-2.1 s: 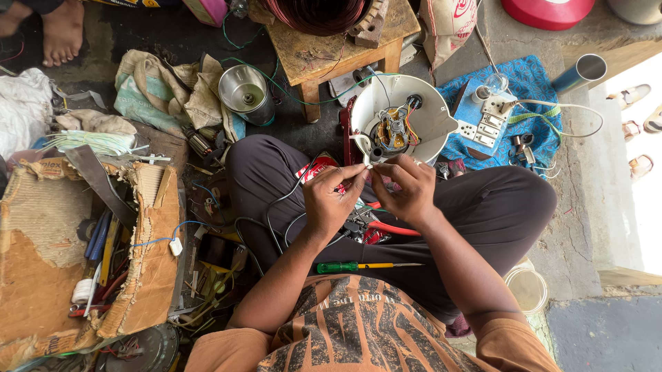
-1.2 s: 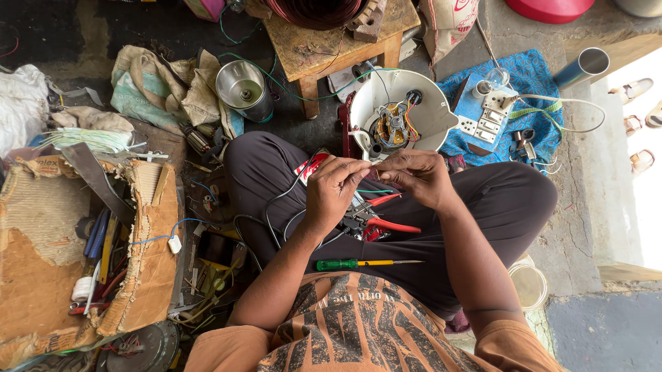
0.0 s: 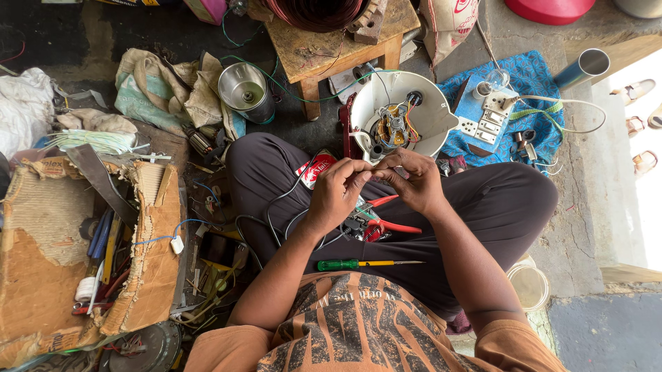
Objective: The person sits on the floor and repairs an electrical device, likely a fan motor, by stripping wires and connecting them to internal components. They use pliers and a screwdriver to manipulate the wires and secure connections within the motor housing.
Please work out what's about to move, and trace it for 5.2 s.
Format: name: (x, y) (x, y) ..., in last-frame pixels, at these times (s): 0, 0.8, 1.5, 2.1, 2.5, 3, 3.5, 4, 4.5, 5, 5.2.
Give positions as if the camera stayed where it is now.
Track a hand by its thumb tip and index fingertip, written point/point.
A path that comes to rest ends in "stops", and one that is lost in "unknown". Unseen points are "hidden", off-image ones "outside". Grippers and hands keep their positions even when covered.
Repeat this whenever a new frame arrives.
left hand: (369, 174)/(369, 168) (371, 175)/(372, 171) (366, 171)/(363, 167) (370, 183)/(368, 175) (371, 176)/(368, 173) (365, 171)/(364, 179) (370, 178)/(368, 171) (319, 163)/(317, 162) (310, 165)/(307, 164) (338, 169)/(332, 167) (363, 177)/(358, 173)
right hand: (376, 174)/(379, 170) (376, 174)/(378, 171) (373, 176)/(375, 169) (377, 177)/(380, 172) (375, 176)/(377, 171) (375, 178)/(378, 168) (376, 178)/(376, 168) (336, 106)/(331, 86) (325, 74)/(320, 66) (371, 160)/(371, 158) (385, 179)/(387, 177)

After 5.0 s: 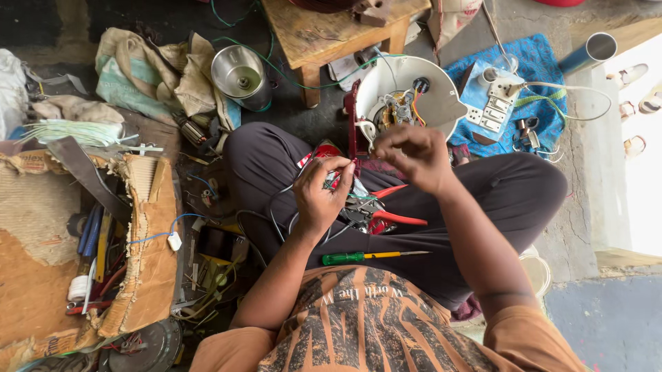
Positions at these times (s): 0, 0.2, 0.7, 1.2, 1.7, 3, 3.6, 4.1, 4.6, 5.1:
pink-handled combination pliers: (111, 282) (111, 282) (111, 282) (111, 282) (111, 282) (111, 282) hidden hidden (276, 191) (429, 167)
left hand: (350, 165)/(345, 163) (377, 174)/(372, 169) (386, 179)/(384, 170) (381, 179)/(380, 173) (382, 180)/(378, 177) (350, 175)/(349, 165) (106, 219)/(98, 210) (140, 247)/(138, 248) (263, 201)/(257, 198) (390, 136)/(383, 107)
right hand: (383, 156)/(384, 154) (398, 175)/(401, 173) (400, 179)/(403, 173) (394, 179)/(395, 172) (391, 180)/(396, 175) (353, 177)/(350, 169) (347, 170)/(368, 128) (371, 180)/(436, 146) (326, 244)/(341, 183) (402, 188)/(409, 171)

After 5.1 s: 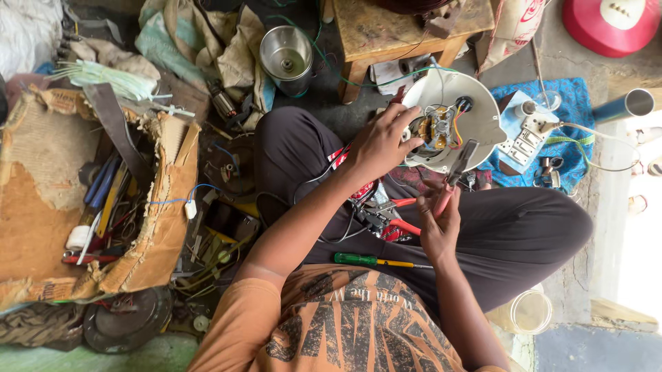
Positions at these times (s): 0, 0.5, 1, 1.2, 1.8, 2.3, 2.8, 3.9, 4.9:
pink-handled combination pliers: (453, 180) (436, 181) (415, 182) (397, 180) (399, 183) (398, 183) (400, 188) (402, 194) (405, 194)
left hand: (418, 141)/(417, 110) (400, 141)/(412, 110) (371, 149)/(362, 121) (365, 160)/(355, 129) (368, 170)/(368, 156) (361, 164)/(364, 159) (362, 169)/(367, 164) (374, 177)/(380, 172) (380, 176)/(387, 169)
right hand: (420, 195)/(428, 180) (412, 199)/(420, 178) (401, 203)/(414, 186) (395, 202)/(398, 182) (399, 202)/(404, 186) (404, 200)/(405, 186) (398, 199)/(407, 190) (400, 204)/(406, 192) (402, 201)/(421, 203)

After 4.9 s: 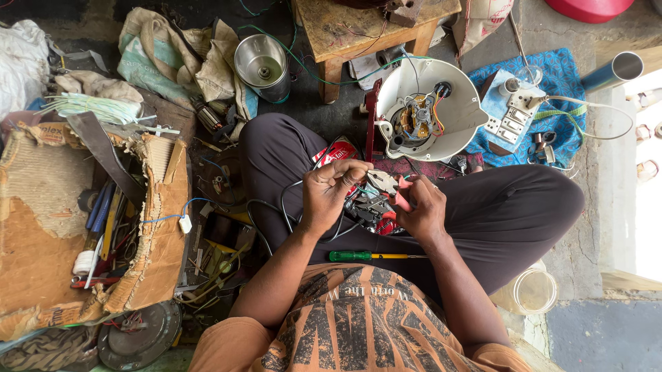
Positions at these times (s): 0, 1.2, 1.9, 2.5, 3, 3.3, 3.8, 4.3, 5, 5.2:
left hand: (361, 173)/(367, 165) (355, 164)/(356, 167) (355, 162)/(354, 166) (353, 163)/(353, 169) (353, 162)/(350, 171) (356, 172)/(352, 172) (360, 180)/(358, 174) stops
right hand: (393, 195)/(411, 195) (397, 187)/(422, 186) (406, 184)/(426, 184) (402, 185)/(424, 188) (398, 184)/(422, 188) (395, 188)/(419, 185) (395, 193)/(423, 193) (402, 190)/(421, 187) (392, 198)/(418, 198) (392, 196)/(416, 200)

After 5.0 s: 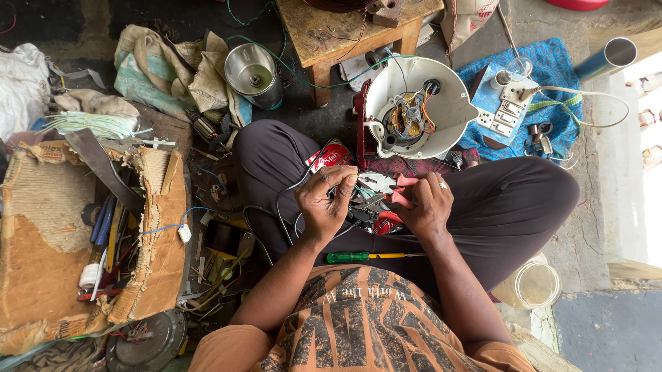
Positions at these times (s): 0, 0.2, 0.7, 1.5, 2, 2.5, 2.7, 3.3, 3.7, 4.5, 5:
pink-handled combination pliers: (394, 187) (394, 187) (401, 181) (491, 183) (392, 210) (391, 210) (391, 210) (391, 210) (383, 209) (417, 184) (384, 170)
black power cord with colored wire ends and red label: (321, 203) (321, 203) (323, 205) (327, 199) (332, 190) (325, 193) (325, 195) (326, 195) (326, 195) (315, 196) (308, 200)
left hand: (353, 175)/(354, 171) (352, 176)/(353, 170) (333, 160)/(336, 157) (378, 163)/(374, 157) (373, 134)/(360, 130) (369, 157)/(360, 148) (379, 165)/(365, 153) (370, 189)/(378, 185) (347, 158)/(350, 152) (338, 159)/(344, 147) (356, 168)/(355, 157)
right hand: (388, 194)/(414, 194) (388, 193)/(412, 195) (401, 187)/(417, 181) (461, 175)/(470, 173) (389, 227)/(396, 213) (392, 195)/(407, 164) (389, 187)/(394, 178) (382, 209)/(386, 199) (372, 209)/(387, 198) (422, 232)/(421, 230) (393, 196)/(389, 170)

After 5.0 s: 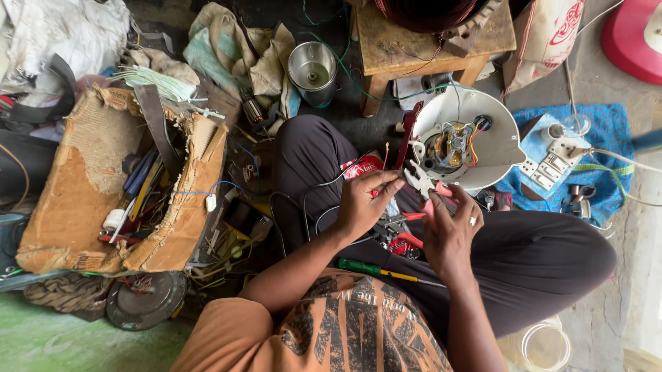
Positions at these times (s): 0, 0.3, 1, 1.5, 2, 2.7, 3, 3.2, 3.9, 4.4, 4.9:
pink-handled combination pliers: (428, 190) (431, 190) (425, 194) (417, 198) (418, 212) (460, 200) (472, 258) (408, 229) (407, 237) stops
left hand: (400, 182)/(401, 172) (395, 175)/(399, 164) (400, 187)/(395, 186) (403, 189)/(397, 188) (404, 203)/(397, 206) (392, 178)/(394, 174) (388, 172)/(392, 168) (388, 174)/(387, 162) (405, 197)/(404, 193) (402, 201)/(415, 192) (405, 191)/(403, 181)
right hand: (428, 218)/(430, 192) (428, 216)/(431, 189) (422, 215)/(425, 200) (425, 226)/(419, 207) (418, 245)/(407, 234) (437, 218)/(445, 201) (427, 234)/(454, 243) (406, 238)/(412, 226) (419, 201)/(425, 193) (428, 201)/(433, 209) (421, 223)/(427, 226)

